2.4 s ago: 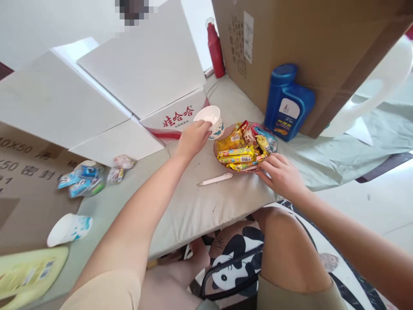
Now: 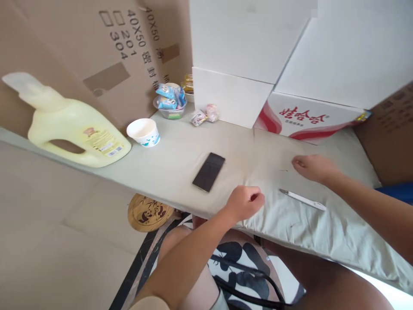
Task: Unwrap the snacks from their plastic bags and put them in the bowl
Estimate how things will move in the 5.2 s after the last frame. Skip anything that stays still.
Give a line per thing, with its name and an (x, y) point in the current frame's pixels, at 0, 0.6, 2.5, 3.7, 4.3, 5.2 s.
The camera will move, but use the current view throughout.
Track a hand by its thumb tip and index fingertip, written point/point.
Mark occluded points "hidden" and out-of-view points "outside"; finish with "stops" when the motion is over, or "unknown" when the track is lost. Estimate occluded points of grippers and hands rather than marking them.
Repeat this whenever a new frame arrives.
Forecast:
white paper bowl with blue pattern: (144, 133) (144, 133) hidden (331, 182) (292, 157) (269, 147)
clear plastic bowl: (171, 106) (172, 109) hidden (329, 155) (330, 161) (311, 152)
left hand: (264, 198)/(255, 206) (246, 198)/(252, 194) (269, 201)/(261, 210) (282, 199)/(273, 208) (281, 200)/(271, 209) (285, 200)/(277, 209)
right hand: (292, 163)/(293, 167) (172, 125)/(172, 120) unknown

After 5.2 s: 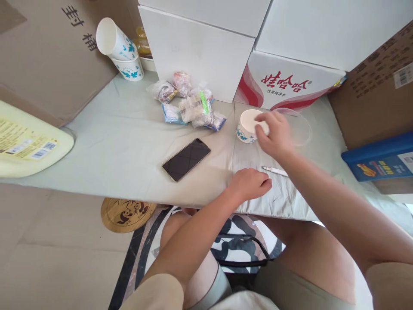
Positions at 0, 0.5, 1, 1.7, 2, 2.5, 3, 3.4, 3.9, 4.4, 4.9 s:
white utility knife: (276, 171) hidden hidden (279, 169) (273, 166) (287, 160) (272, 166) (277, 168) (286, 158) (295, 166) (295, 166)
green-edged biscuit pack: (200, 106) (202, 108) (281, 170) (247, 154) (243, 155) (245, 159) (252, 163) (235, 145) (259, 174) (252, 173) (253, 163)
clear plastic wrap: hidden hidden hidden hidden hidden hidden hidden hidden hidden (240, 157) (278, 168)
right hand: (255, 127)/(250, 120) (204, 125)/(196, 118) (292, 158)/(298, 158) (289, 171)/(283, 162) (278, 171)/(272, 165) (290, 166)/(284, 157) (274, 173)/(266, 165) (276, 173)/(269, 165) (284, 167)/(278, 161) (273, 176)/(268, 173) (284, 170)/(280, 160)

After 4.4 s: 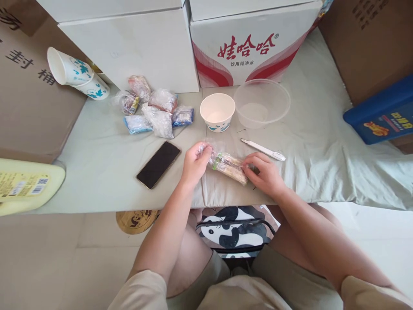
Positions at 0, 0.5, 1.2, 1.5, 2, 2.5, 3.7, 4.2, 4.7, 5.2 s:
green-edged biscuit pack: (228, 166) (230, 155) (227, 169) (227, 167) (231, 169) (277, 137) (255, 120) stops
clear plastic wrap: (208, 153) (254, 155) (229, 190) (226, 188) (222, 190) (232, 177) (231, 163) (234, 173) (220, 174) (230, 167)
left hand: (211, 147)/(213, 150) (210, 157)/(209, 146) (208, 171)/(209, 173) (217, 175)/(218, 160) (214, 179)/(220, 156) (198, 151)/(205, 148) (217, 168)/(223, 163) (214, 202)/(222, 176) (201, 157)/(201, 143) (218, 195)/(226, 178)
right hand: (245, 166)/(241, 164) (258, 156)/(254, 146) (255, 178)/(253, 179) (248, 170)/(245, 164) (236, 174)/(230, 162) (263, 149)/(265, 135) (243, 174)/(241, 169) (264, 165)/(260, 151) (245, 196)/(238, 191) (256, 180)/(256, 185)

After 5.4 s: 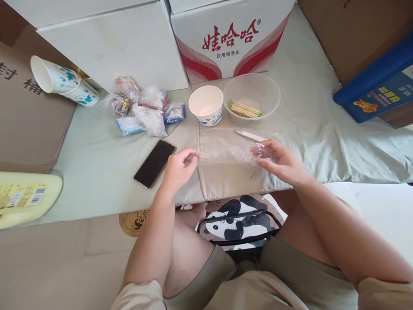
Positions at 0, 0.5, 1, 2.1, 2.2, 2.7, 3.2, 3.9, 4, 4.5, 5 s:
clear plastic wrap: (227, 152) (218, 152) (225, 154) (224, 168) (228, 169) (231, 167) (228, 164) (237, 174) (232, 175) (233, 171) (232, 166)
left hand: (197, 160)/(201, 159) (178, 141)/(176, 145) (183, 144)/(182, 144) (190, 151)/(191, 141) (195, 152)/(197, 142) (195, 146)/(191, 142) (221, 157)/(215, 153) (219, 160)/(214, 159) (218, 160)/(214, 161) (212, 164)/(215, 162) (224, 160)/(225, 152)
right hand: (254, 159)/(254, 153) (260, 152)/(261, 145) (272, 142)/(277, 136) (252, 174)/(241, 154) (250, 168)/(245, 150) (243, 162)/(245, 164) (240, 157)/(237, 152) (248, 157)/(246, 144) (246, 157)/(245, 148) (247, 153)/(246, 136) (245, 154)/(249, 134)

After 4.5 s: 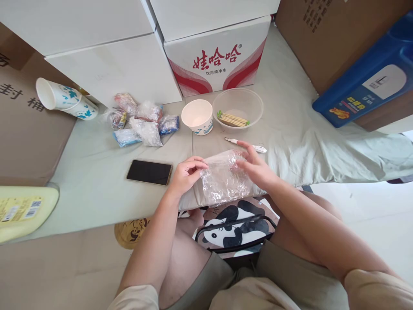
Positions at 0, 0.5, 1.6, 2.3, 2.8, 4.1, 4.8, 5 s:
clear plastic wrap: (225, 177) (223, 172) (209, 165) (214, 164) (211, 162) (216, 163) (215, 158) (218, 154)
left hand: (205, 171)/(207, 169) (215, 167)/(216, 159) (194, 154)/(202, 153) (205, 156)/(212, 152) (194, 154)/(204, 151) (205, 161)/(204, 158) (202, 161)/(194, 152) (196, 157)/(189, 153)
right hand: (236, 160)/(235, 144) (234, 161)/(238, 142) (227, 175)/(225, 176) (220, 178)/(217, 175) (219, 180)/(216, 179) (233, 157)/(232, 158) (229, 154)/(232, 148) (227, 157)/(234, 161)

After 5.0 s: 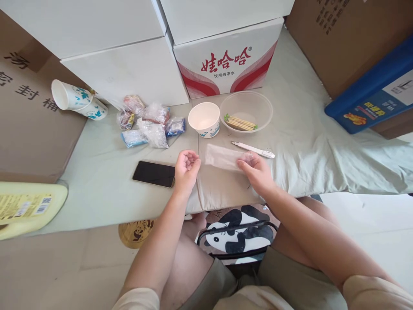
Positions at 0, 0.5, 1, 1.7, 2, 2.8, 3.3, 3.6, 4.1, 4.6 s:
clear plastic wrap: (225, 158) (228, 168) (233, 159) (199, 140) (210, 111) (203, 101) hidden hidden hidden (213, 122)
white plastic-wrapped snack: (154, 133) (154, 133) (154, 133) (154, 133) (154, 133) hidden hidden hidden (163, 123) (222, 160)
left hand: (202, 160)/(195, 156) (226, 163)/(228, 162) (240, 165)/(227, 156) (194, 140)/(187, 142) (202, 115)/(204, 113) (203, 105)/(197, 104) (205, 113)/(206, 112) (216, 122)/(217, 125) (174, 133)/(157, 126) (211, 169)/(215, 153)
right hand: (235, 162)/(241, 165) (232, 163)/(232, 164) (233, 161)/(240, 159) (232, 155)/(234, 160) (233, 154)/(233, 160) (227, 154)/(228, 161) (227, 152)/(227, 159) (228, 153)/(229, 159) (223, 156)/(224, 162) (230, 160)/(229, 164)

